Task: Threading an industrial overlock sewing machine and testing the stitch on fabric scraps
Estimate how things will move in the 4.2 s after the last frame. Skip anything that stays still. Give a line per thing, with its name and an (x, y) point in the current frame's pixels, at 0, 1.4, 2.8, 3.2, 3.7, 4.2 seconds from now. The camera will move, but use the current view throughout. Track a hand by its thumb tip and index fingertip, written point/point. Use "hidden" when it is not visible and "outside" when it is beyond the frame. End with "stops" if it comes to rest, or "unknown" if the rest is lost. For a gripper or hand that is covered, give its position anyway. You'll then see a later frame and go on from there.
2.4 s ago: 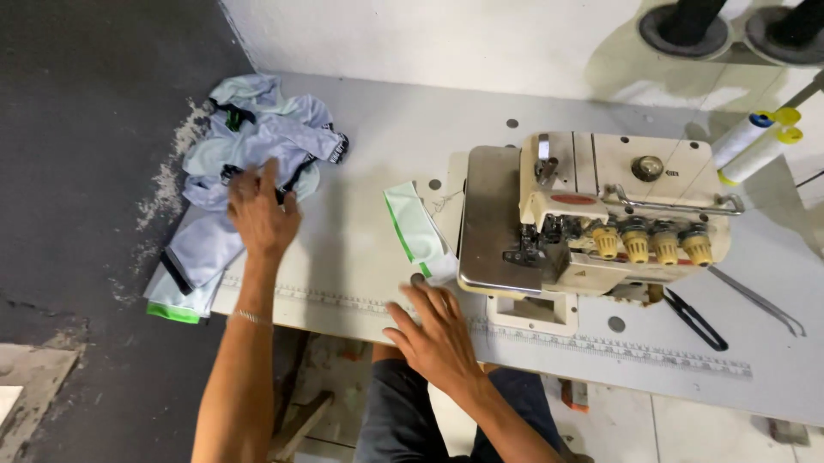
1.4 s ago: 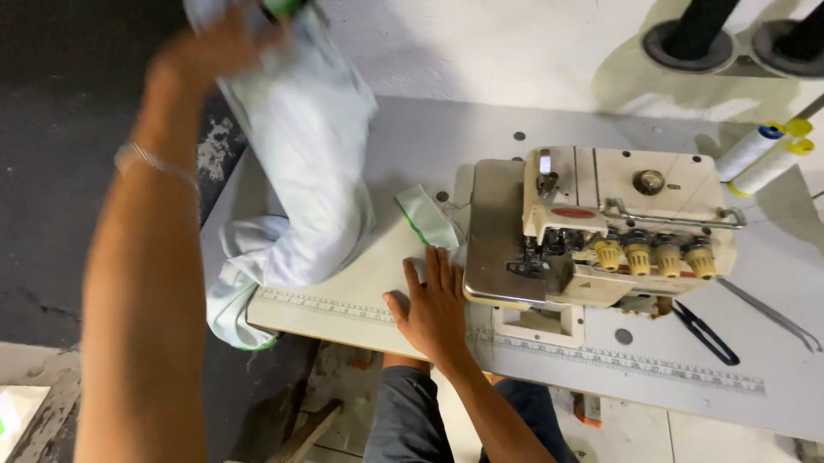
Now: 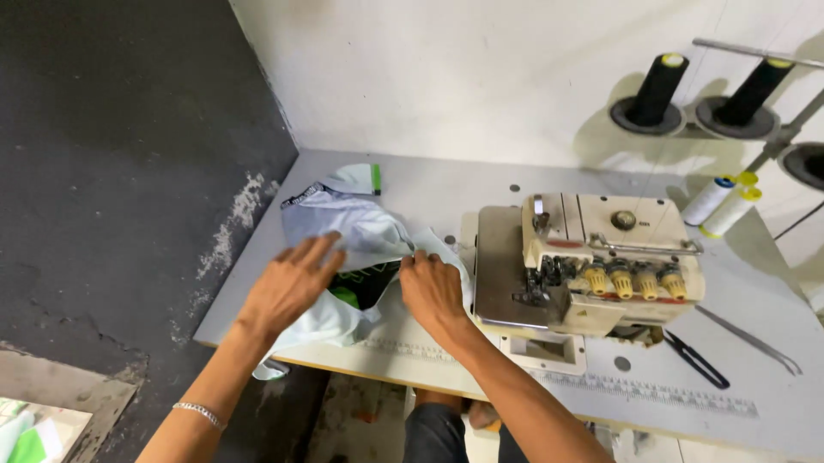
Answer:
pale blue jersey with green and black trim: (350, 257) (395, 391) (490, 406) (465, 414) (334, 392) (313, 366)
left hand: (329, 271)/(339, 259) (340, 370)/(310, 361) (420, 350)/(423, 349) (378, 374)/(380, 366) (246, 335)/(239, 332) (245, 330)/(230, 333)
right hand: (408, 274)/(413, 273) (566, 350)/(598, 347) (609, 363)/(608, 362) (587, 378)/(589, 374) (392, 349)/(396, 350) (382, 354)/(392, 359)

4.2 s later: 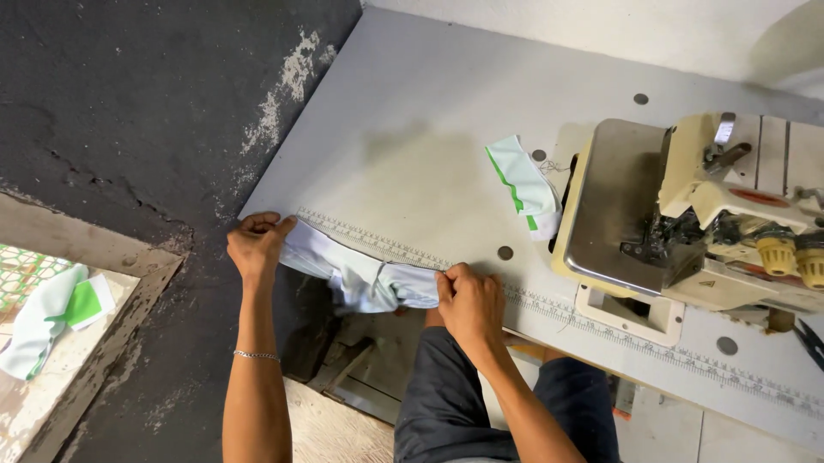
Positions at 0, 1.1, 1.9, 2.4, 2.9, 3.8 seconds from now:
pale blue jersey with green and black trim: (364, 277) (374, 282) (368, 279) (337, 221) (392, 173) (478, 99)
mint fabric strip with green edge: (524, 184) (524, 184) (524, 184) (524, 184) (506, 227) (542, 243)
left hand: (293, 221)/(277, 221) (293, 221)/(267, 237) (294, 217)/(284, 242) (307, 82)/(279, 124) unknown
right hand: (439, 275)/(449, 282) (440, 279)/(453, 288) (437, 277)/(449, 275) (458, 231)/(471, 206) (491, 287)/(498, 262) (548, 310)/(592, 262)

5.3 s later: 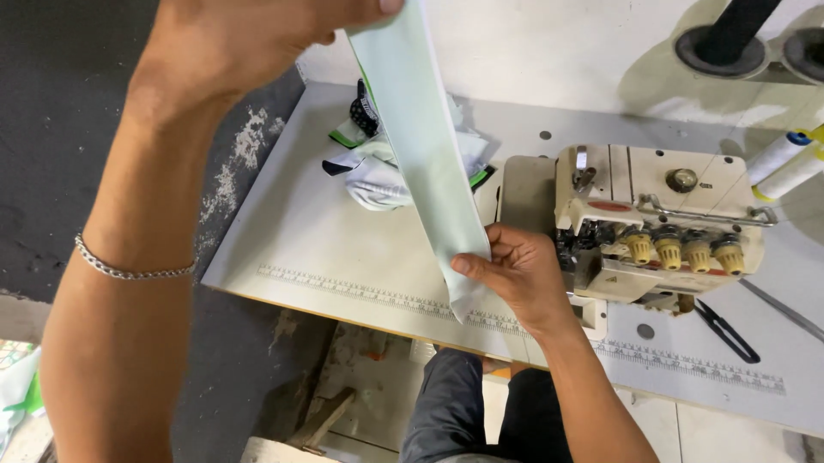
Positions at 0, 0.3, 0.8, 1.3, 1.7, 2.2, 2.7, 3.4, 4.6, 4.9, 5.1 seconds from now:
mint fabric strip with green edge: (422, 141) (399, 156) (348, 276) (344, 268) (341, 268) (340, 269) (337, 270) (339, 270) (537, 272) (565, 278) (563, 280)
left hand: outside/(355, 7) outside (273, 246)/(263, 227) (269, 257)/(255, 244) (269, 256)/(254, 245) (267, 258)/(251, 245) (268, 258)/(251, 245) (267, 257)/(251, 244) (461, 233)/(460, 218) (581, 344)/(580, 284) (571, 346)/(566, 284)
right hand: (452, 265)/(464, 261) (448, 263)/(457, 260) (399, 295)/(407, 291) (381, 281)/(393, 273) (381, 280)/(393, 274) (386, 285)/(396, 277) (383, 285)/(392, 279) (388, 283)/(395, 282) (577, 290)/(586, 293) stops

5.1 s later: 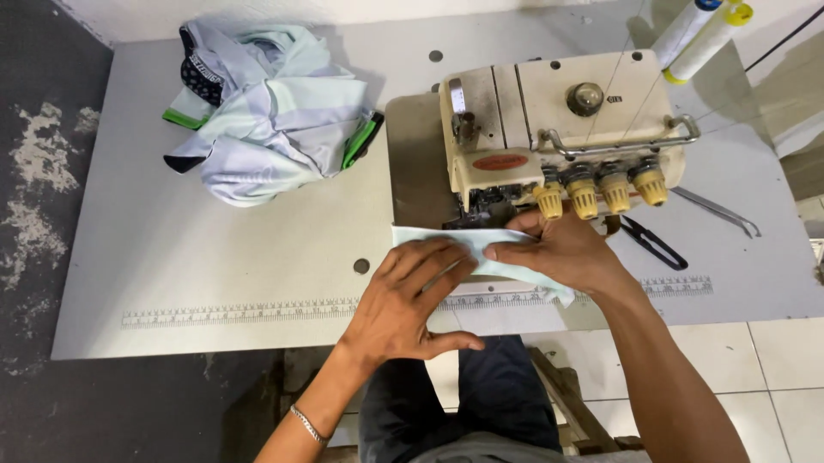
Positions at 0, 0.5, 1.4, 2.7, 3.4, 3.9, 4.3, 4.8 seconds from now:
mint fabric strip with green edge: (476, 247) (484, 255) (485, 240) (452, 247) (453, 240) (454, 242) (453, 236) (448, 228)
left hand: (489, 343)/(473, 265) (468, 276)/(466, 257) (486, 308)/(461, 249) (476, 344)/(435, 252) (479, 352)/(465, 257) (471, 344)/(464, 260) (473, 335)/(465, 252) (476, 317)/(460, 246)
right hand: (492, 251)/(504, 251) (532, 252)/(542, 241) (534, 226)/(566, 221) (460, 295)/(469, 258) (465, 298)/(471, 263) (465, 292)/(471, 257) (468, 284)/(473, 249) (465, 273)/(470, 241)

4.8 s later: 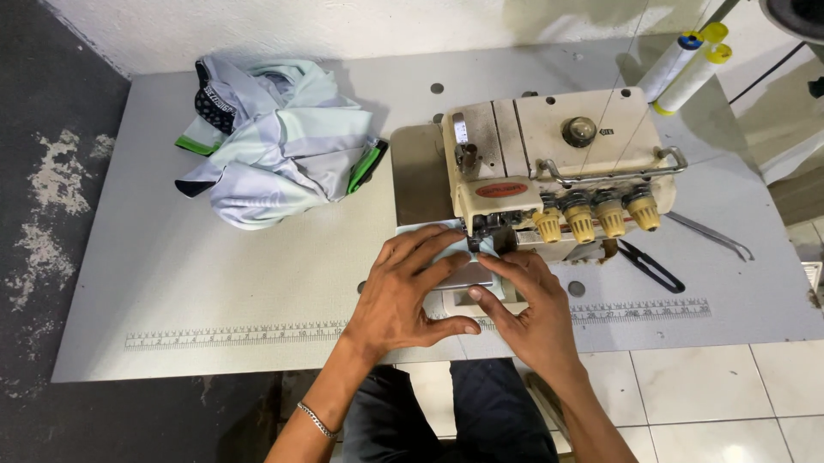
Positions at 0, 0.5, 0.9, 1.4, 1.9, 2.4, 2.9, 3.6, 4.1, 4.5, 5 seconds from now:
mint fabric strip with green edge: (457, 247) (456, 245) (452, 240) (447, 237) (445, 226) (429, 211) (424, 209) (405, 218) (397, 226) (392, 233) (392, 233)
left hand: (485, 333)/(468, 264) (481, 326)/(467, 261) (476, 321)/(464, 259) (474, 312)/(461, 248) (482, 292)/(452, 213) (479, 286)/(418, 187) (481, 289)/(403, 189) (419, 215)/(380, 194) (396, 190)/(390, 191) (293, 171)/(298, 154) (379, 211)/(370, 180)
right hand: (473, 291)/(478, 259) (477, 288)/(482, 256) (479, 282)/(481, 252) (483, 298)/(506, 262) (538, 299)/(534, 281) (533, 298)/(530, 282) (531, 297)/(529, 282) (532, 292)/(526, 284) (530, 293)/(522, 285) (527, 295)/(519, 288) (519, 294)/(510, 294)

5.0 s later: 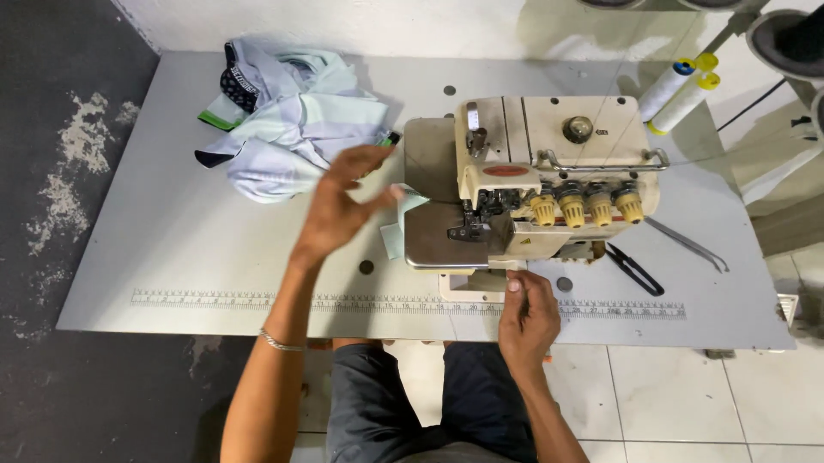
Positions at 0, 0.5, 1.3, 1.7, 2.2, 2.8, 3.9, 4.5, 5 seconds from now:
mint fabric strip with green edge: (402, 215) (401, 210) (417, 239) (415, 246) (414, 248) hidden (407, 236) (400, 232) (400, 232)
black thread snips: (635, 270) (635, 270) (635, 270) (635, 270) (635, 270) (634, 267) (618, 269) stops
left hand: (395, 189)/(389, 160) (402, 207)/(390, 173) (433, 254)/(424, 242) (420, 255)/(428, 258) (422, 267)/(426, 260) (457, 229)/(445, 219) (409, 197)/(420, 155) (318, 212)/(320, 157) unknown
right hand: (515, 280)/(507, 281) (512, 279)/(503, 281) (463, 254)/(458, 225) (450, 258)/(439, 243) (479, 273)/(471, 257) (633, 279)/(642, 264) (617, 271)/(626, 264) stops

